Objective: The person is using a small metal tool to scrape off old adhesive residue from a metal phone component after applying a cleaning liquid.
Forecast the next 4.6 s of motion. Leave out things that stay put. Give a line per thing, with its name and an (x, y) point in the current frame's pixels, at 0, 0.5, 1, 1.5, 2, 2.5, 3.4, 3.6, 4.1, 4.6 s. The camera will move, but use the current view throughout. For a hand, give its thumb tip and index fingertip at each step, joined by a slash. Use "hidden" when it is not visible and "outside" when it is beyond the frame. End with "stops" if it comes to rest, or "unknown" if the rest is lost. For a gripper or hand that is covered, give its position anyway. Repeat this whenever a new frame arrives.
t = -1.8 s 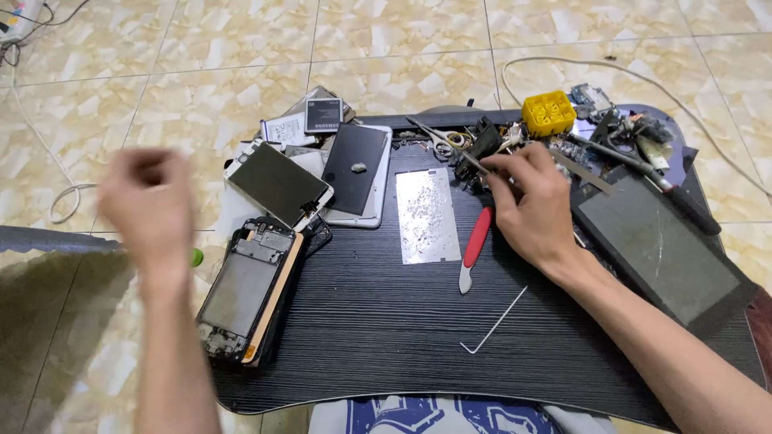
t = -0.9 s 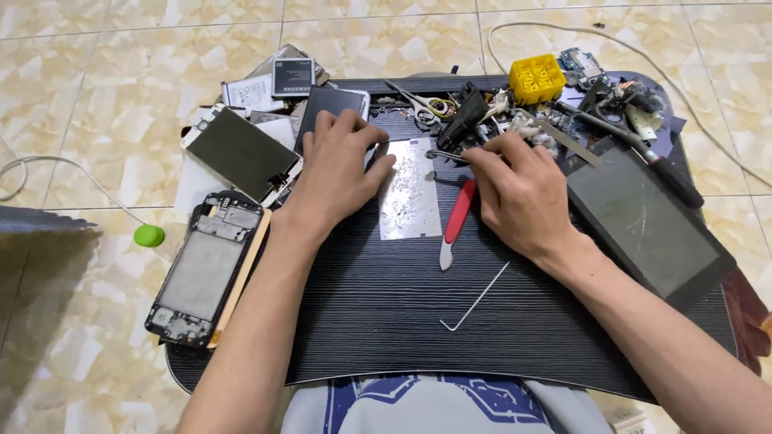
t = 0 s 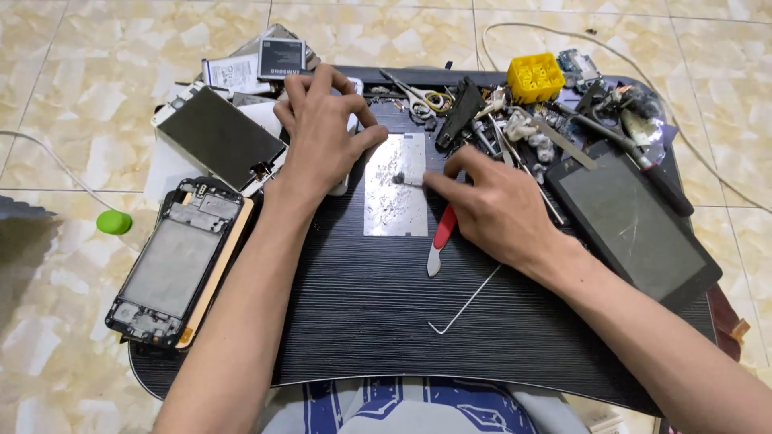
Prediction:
metal tweezers with a dirty cotton wad: (414, 181) (415, 180) (414, 180) (407, 203) (400, 205) (396, 207) (394, 179) (393, 204) (401, 178) (413, 173)
red-handled pry knife: (442, 234) (442, 234) (442, 234) (442, 234) (430, 247) (437, 251) stops
left hand: (385, 135)/(369, 132) (387, 143)/(373, 139) (390, 139)/(375, 138) (387, 141)/(373, 140) (387, 136)/(373, 135) (387, 139)/(373, 138) (390, 139)/(376, 138) (389, 140)/(375, 139) (394, 124)/(375, 136) (391, 167)/(378, 122)
right hand: (448, 189)/(426, 176) (452, 188)/(429, 175) (449, 184)/(430, 178) (438, 206)/(422, 202) (437, 206)/(416, 204) (432, 206)/(410, 206) (423, 177)/(407, 180) (428, 202)/(404, 202) (431, 184)/(416, 174) (440, 176)/(428, 165)

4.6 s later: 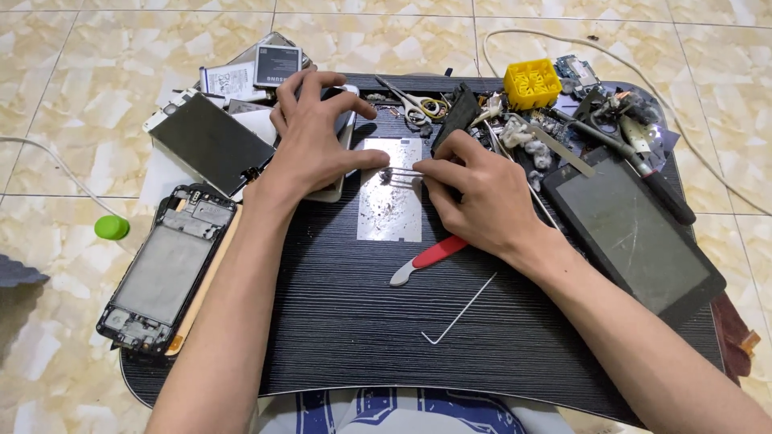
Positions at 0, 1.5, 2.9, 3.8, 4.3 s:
metal tweezers with a dirty cotton wad: (403, 176) (385, 171) (402, 209) (412, 203) (409, 188)
left hand: (382, 171)/(369, 126) (376, 138)/(359, 122) stops
right hand: (431, 179)/(418, 169) (418, 174)/(397, 169) (447, 211)/(416, 207) (456, 210)/(426, 199) (448, 197)/(422, 186)

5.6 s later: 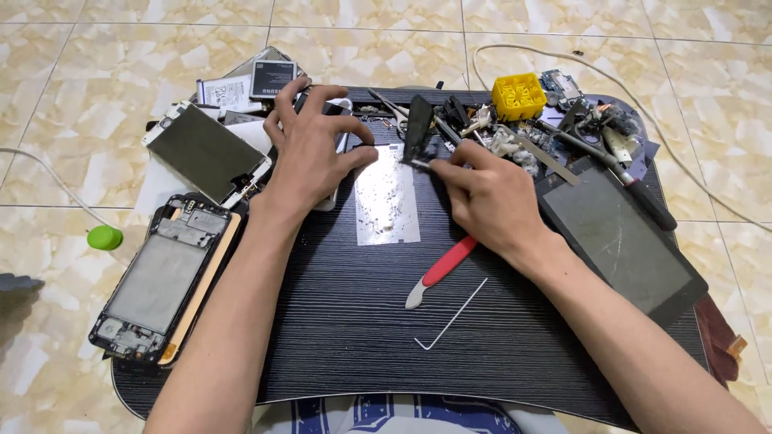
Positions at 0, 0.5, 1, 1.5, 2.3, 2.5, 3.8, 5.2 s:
thin silver metal plate: (386, 194) (396, 210) (396, 210) (396, 210) (396, 210) (396, 210) (371, 206) (371, 208)
metal tweezers with a dirty cotton wad: (420, 164) (433, 168) (423, 184) (417, 186) (420, 186) (418, 190) (405, 220) (400, 198)
black plastic handheld tool: (417, 127) (417, 127) (465, 108) (444, 140) (478, 142) (490, 145) (480, 139) (480, 139)
left hand: (376, 161)/(369, 151) (430, 143)/(399, 141) (466, 131)/(438, 126) (396, 109)/(404, 116) (457, 124)/(478, 119) (489, 121)/(500, 115) (377, 165)/(373, 153) (383, 187)/(375, 156)
right hand: (447, 178)/(432, 170) (464, 181)/(446, 171) (458, 196)/(437, 184) (453, 195)/(432, 184) (450, 200)/(431, 189) (449, 200)/(436, 197) (440, 224)/(422, 225) (428, 199)/(416, 199)

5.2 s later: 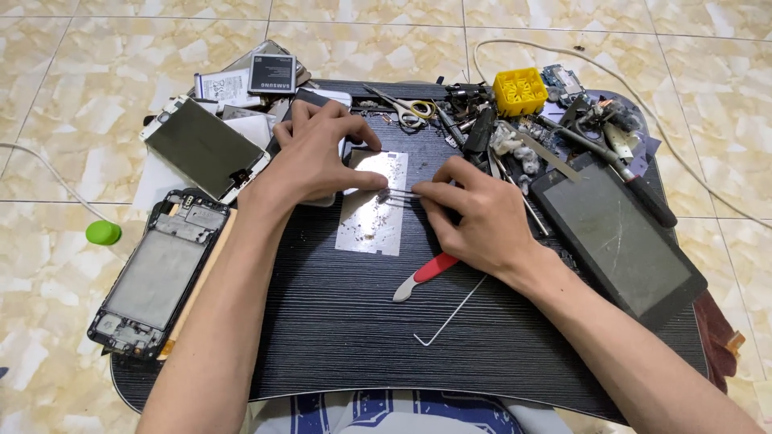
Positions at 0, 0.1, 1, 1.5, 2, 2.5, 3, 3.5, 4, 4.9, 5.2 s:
thin silver metal plate: (372, 203) (373, 202) (374, 203) (373, 202) (375, 203) (376, 205) (375, 205) (391, 204) (399, 205) (403, 204) (404, 202)
metal tweezers with a dirty cotton wad: (401, 195) (399, 195) (417, 192) (407, 223) (394, 220) (400, 223) (386, 221) (385, 229) (406, 239) (409, 218) (397, 215)
left hand: (383, 184)/(375, 154) (380, 182)/(375, 152) (381, 174)/(374, 154) (380, 173)/(375, 151) (379, 174)/(375, 153) (381, 175)/(377, 156) (381, 174)/(376, 155) (381, 175)/(377, 156) (382, 172)/(378, 154) (374, 167)/(377, 157) (369, 163)/(369, 151)
right hand: (428, 197)/(416, 196) (427, 196)/(413, 196) (447, 193)/(438, 196) (442, 219)/(429, 222) (432, 221)/(415, 224) (432, 220)/(419, 223) (421, 216)/(404, 223) (419, 226)/(406, 233) (440, 238)/(419, 240) (438, 217)/(423, 218) (430, 216)/(415, 216)

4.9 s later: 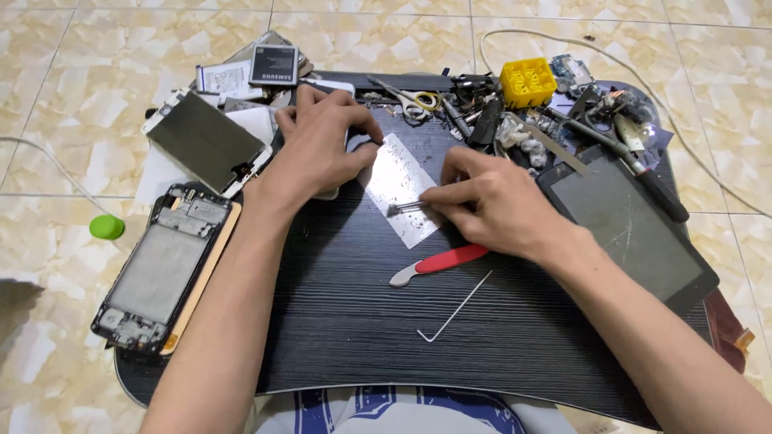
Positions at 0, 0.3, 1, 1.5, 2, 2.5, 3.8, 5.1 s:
thin silver metal plate: (401, 190) (402, 188) (410, 177) (406, 176) (403, 179) (404, 178) (389, 192) (374, 187)
metal tweezers with a dirty cotton wad: (409, 206) (397, 202) (422, 146) (400, 165) (402, 152) (405, 147) (381, 168) (400, 179)
left hand: (374, 153)/(376, 143) (368, 150)/(368, 137) (381, 157)/(375, 142) (376, 140)/(369, 138) (369, 144)/(375, 142) (372, 143)/(376, 141) (369, 141)/(374, 145) (367, 121)/(375, 128)
right hand: (439, 204)/(424, 205) (431, 204)/(416, 204) (443, 153)/(437, 148) (421, 174)/(414, 169) (420, 162)/(416, 159) (421, 156)/(425, 157) (405, 183)/(399, 176) (433, 190)/(415, 179)

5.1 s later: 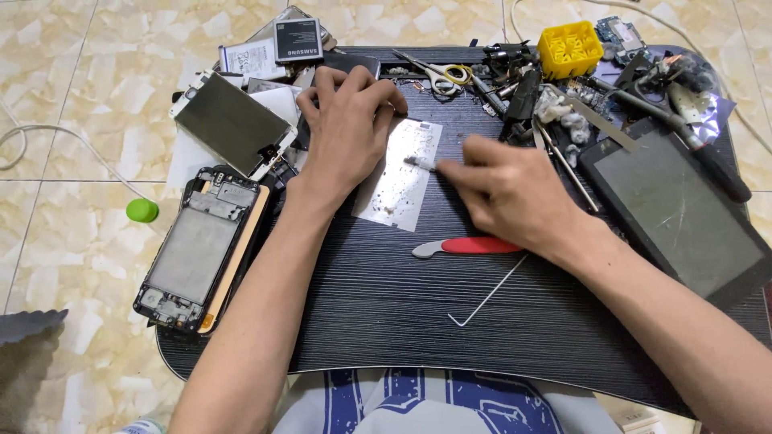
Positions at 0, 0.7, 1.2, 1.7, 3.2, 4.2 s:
metal tweezers with a dirty cotton wad: (425, 165) (443, 136) stops
right hand: (459, 177)/(440, 166) (471, 149)/(457, 137) (467, 150)/(458, 143) (473, 143)/(459, 139) stops

